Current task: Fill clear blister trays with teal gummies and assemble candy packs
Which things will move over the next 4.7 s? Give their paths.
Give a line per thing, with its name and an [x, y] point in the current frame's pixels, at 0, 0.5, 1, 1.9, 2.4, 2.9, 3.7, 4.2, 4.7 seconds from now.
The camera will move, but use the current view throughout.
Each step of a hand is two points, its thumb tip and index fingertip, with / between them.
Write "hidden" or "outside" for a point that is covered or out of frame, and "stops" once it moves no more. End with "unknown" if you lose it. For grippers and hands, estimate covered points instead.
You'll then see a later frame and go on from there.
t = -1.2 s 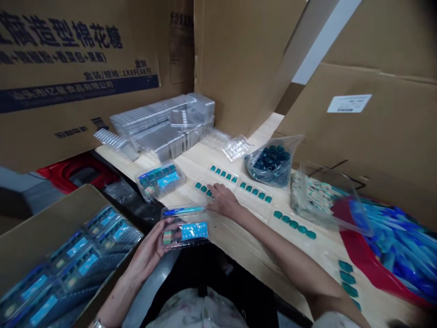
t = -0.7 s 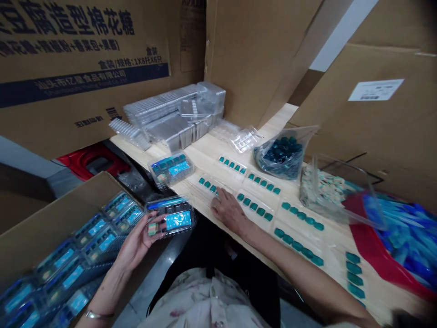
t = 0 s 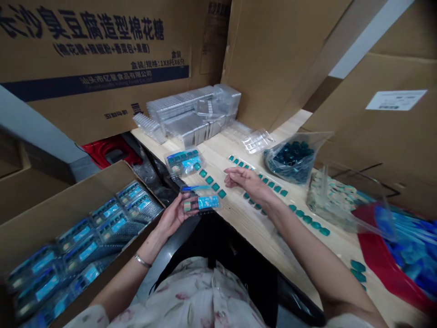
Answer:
clear candy pack with blue contents: [200, 200] [198, 202] [203, 202] [181, 161] stops
clear blister tray with teal gummies: [210, 181] [207, 183] [203, 194] [181, 155] stops
empty clear blister tray: [257, 141] [257, 141] [257, 141] [257, 141] [257, 141] [257, 141] [258, 140] [259, 139] [285, 170]
left hand: [182, 195]/[191, 195] [181, 195]/[194, 195] [193, 201]/[194, 198] [169, 156]/[169, 163] [210, 153]/[204, 155] unknown
right hand: [231, 173]/[226, 171] [215, 200]/[220, 199] [208, 212]/[207, 217] [196, 153]/[196, 147] [232, 166]/[234, 173] [293, 226]/[287, 232] [290, 235]/[284, 240] [296, 238]/[288, 244] [348, 216]/[362, 200]

